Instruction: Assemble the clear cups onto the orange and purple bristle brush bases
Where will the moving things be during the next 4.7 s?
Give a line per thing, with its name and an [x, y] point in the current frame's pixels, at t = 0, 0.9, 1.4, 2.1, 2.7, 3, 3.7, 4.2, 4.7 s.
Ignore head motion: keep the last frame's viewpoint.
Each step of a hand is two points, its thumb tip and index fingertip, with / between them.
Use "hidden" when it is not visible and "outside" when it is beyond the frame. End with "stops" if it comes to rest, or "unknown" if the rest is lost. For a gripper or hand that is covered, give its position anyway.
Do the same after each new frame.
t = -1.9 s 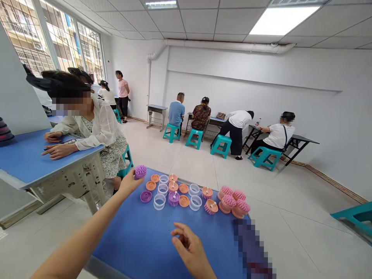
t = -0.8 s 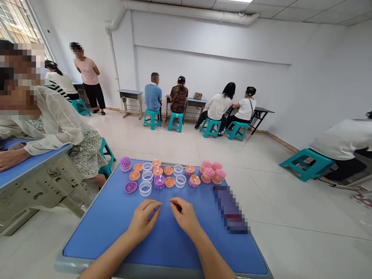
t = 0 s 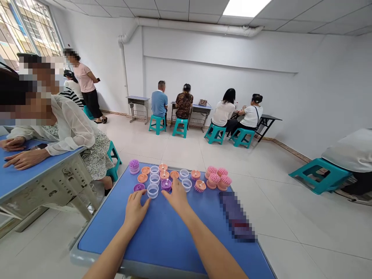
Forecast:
purple bristle brush base: [166, 186] [173, 194] [168, 195] [171, 192] [167, 198] [167, 199] [167, 204] [167, 200] [166, 199]
clear plastic cup: [153, 191] [153, 194] [155, 196] [154, 194] [156, 199] [157, 202] stops
left hand: [148, 198]/[148, 191] [163, 200]/[154, 185] [158, 202]/[157, 185] [161, 201]/[157, 188] [164, 207]/[163, 193] [165, 210]/[164, 195] stops
right hand: [164, 190]/[171, 175] [169, 196]/[174, 183] [164, 200]/[169, 186] [168, 199]/[169, 185] [165, 207]/[163, 193] [164, 206]/[162, 196] [167, 196]/[166, 206] [168, 195]/[167, 200] [165, 202]/[165, 192]

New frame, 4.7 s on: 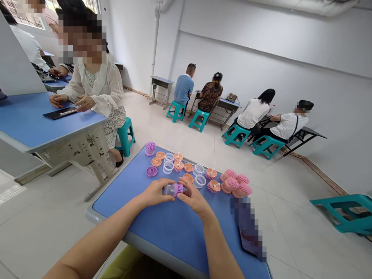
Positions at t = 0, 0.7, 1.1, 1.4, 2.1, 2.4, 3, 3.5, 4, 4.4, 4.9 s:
clear plastic cup: [169, 190] [169, 190] [170, 191] [170, 191] [175, 180] [175, 180] [175, 184] [175, 188] [174, 189] [173, 188] [171, 187]
purple round lid: [152, 171] [152, 171] [152, 171] [152, 171] [151, 169] [151, 173] [163, 186] [167, 188] [168, 189] [167, 188] [165, 186]
left hand: [174, 200]/[177, 183] [175, 200]/[176, 183] [175, 201]/[176, 186] [176, 200]/[176, 185] [156, 171]/[149, 163] [155, 176]/[151, 166] [169, 194]/[169, 174] [172, 202]/[171, 181] [172, 202]/[172, 182] [172, 200]/[172, 180] [172, 195]/[171, 184]
right hand: [177, 192]/[177, 181] [177, 190]/[177, 182] [177, 189]/[176, 185] [176, 188]/[175, 185] [184, 180]/[180, 178] [181, 182]/[180, 177] [183, 187]/[182, 179] [181, 194]/[181, 183] [180, 194]/[180, 182] [177, 194]/[178, 182] [175, 193]/[175, 181]

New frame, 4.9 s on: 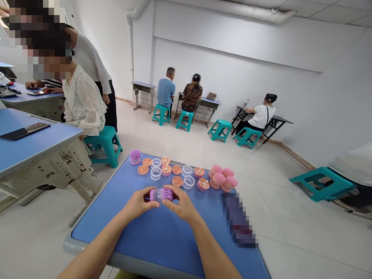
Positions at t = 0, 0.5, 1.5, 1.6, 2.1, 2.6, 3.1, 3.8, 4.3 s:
purple bristle brush base: [167, 195] [170, 195] [171, 194] [171, 193] [174, 201] [170, 196] [140, 168] [127, 163] [127, 163]
clear plastic cup: [159, 195] [161, 196] [164, 195] [164, 195] [167, 200] [163, 198] [137, 173] [128, 168] [128, 168]
purple round lid: [153, 195] [155, 196] [157, 196] [159, 196] [161, 202] [158, 200] [134, 177] [128, 172] [128, 172]
left hand: [160, 204]/[160, 192] [162, 206]/[161, 189] [161, 205]/[163, 185] [160, 205]/[164, 187] [158, 209]/[165, 192] [157, 208]/[163, 192] [141, 178]/[138, 172] [125, 169]/[119, 164] [155, 176]/[156, 169]
right hand: [164, 201]/[163, 188] [164, 200]/[165, 186] [169, 189]/[167, 194] [171, 187]/[168, 192] [170, 189]/[166, 195] [166, 198]/[165, 191] [166, 193]/[167, 182] [173, 191]/[170, 191] [176, 189]/[173, 191]

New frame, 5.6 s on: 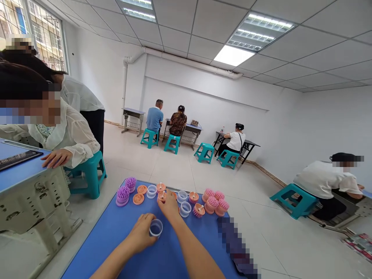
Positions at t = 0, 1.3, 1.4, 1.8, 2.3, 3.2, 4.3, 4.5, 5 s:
clear plastic cup: [156, 228] [164, 232] [164, 232] [165, 233] [163, 229] [164, 232] [165, 236] [171, 222] [172, 220]
orange brush base with pink bristles: [162, 198] [177, 232] [177, 232] [176, 231] [175, 228] [174, 229] [177, 235] [181, 225] [183, 223]
left hand: [153, 236]/[157, 225] [167, 240]/[169, 225] [166, 241]/[169, 226] [169, 244]/[170, 228] [171, 239]/[169, 224] [169, 244]/[170, 223] [171, 254]/[173, 222] [156, 226]/[155, 202] [144, 200]/[139, 192]
right hand: [160, 201]/[165, 189] [174, 245]/[172, 222] [175, 246]/[170, 224] [174, 237]/[171, 224] [172, 237]/[170, 222] [173, 232]/[170, 225] [171, 233]/[169, 229] [176, 225]/[176, 218] [178, 223]/[177, 216]

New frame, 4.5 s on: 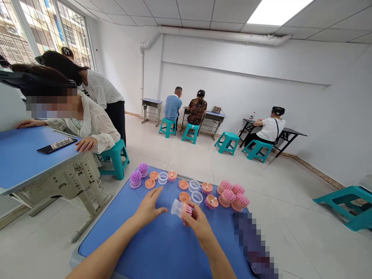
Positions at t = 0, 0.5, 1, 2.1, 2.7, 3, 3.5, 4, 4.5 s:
clear plastic cup: [177, 208] [178, 206] [178, 212] [177, 210] [178, 210] [178, 210] [177, 213] [181, 218] [180, 217]
orange round lid: [150, 184] [152, 183] [170, 212] [172, 210] [174, 210] [174, 210] [173, 213] [175, 217] [174, 218]
left hand: [164, 209]/[164, 187] [154, 184]/[150, 176] [167, 222]/[175, 199] [176, 220]/[174, 202] [177, 220]/[174, 202] [176, 220]/[174, 202] [176, 222]/[176, 205] [175, 227]/[178, 209] [173, 228]/[178, 209]
right hand: [181, 211]/[183, 205] [183, 210]/[184, 203] [184, 218]/[184, 204] [185, 221]/[185, 203] [187, 221]/[186, 205] [186, 221]/[185, 203] [186, 225]/[184, 206] [188, 207]/[180, 217] [186, 210]/[179, 211]

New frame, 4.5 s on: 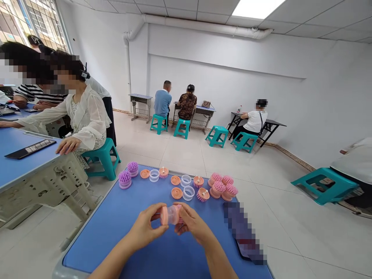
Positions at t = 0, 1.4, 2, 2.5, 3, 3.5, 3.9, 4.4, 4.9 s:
clear plastic cup: [172, 215] [172, 217] [171, 214] [170, 213] [172, 216] [167, 219] [167, 217] [167, 215] [164, 209]
orange round lid: [164, 216] [165, 219] [164, 216] [163, 215] [166, 218] [161, 221] [160, 218] [159, 216] [155, 210]
left hand: [165, 226]/[169, 207] [163, 227]/[170, 208] [162, 224]/[168, 206] [165, 224]/[167, 205] [165, 226]/[170, 208] [167, 226]/[171, 211] [167, 225]/[169, 212] [167, 217]/[167, 212] [165, 212]/[163, 204]
right hand: [177, 207]/[171, 208] [178, 205]/[172, 215] [177, 209]/[171, 205] [176, 216]/[173, 201] [177, 207]/[175, 218] [171, 215]/[169, 216] [176, 210]/[169, 210] [173, 226]/[171, 210] [177, 213]/[178, 205]

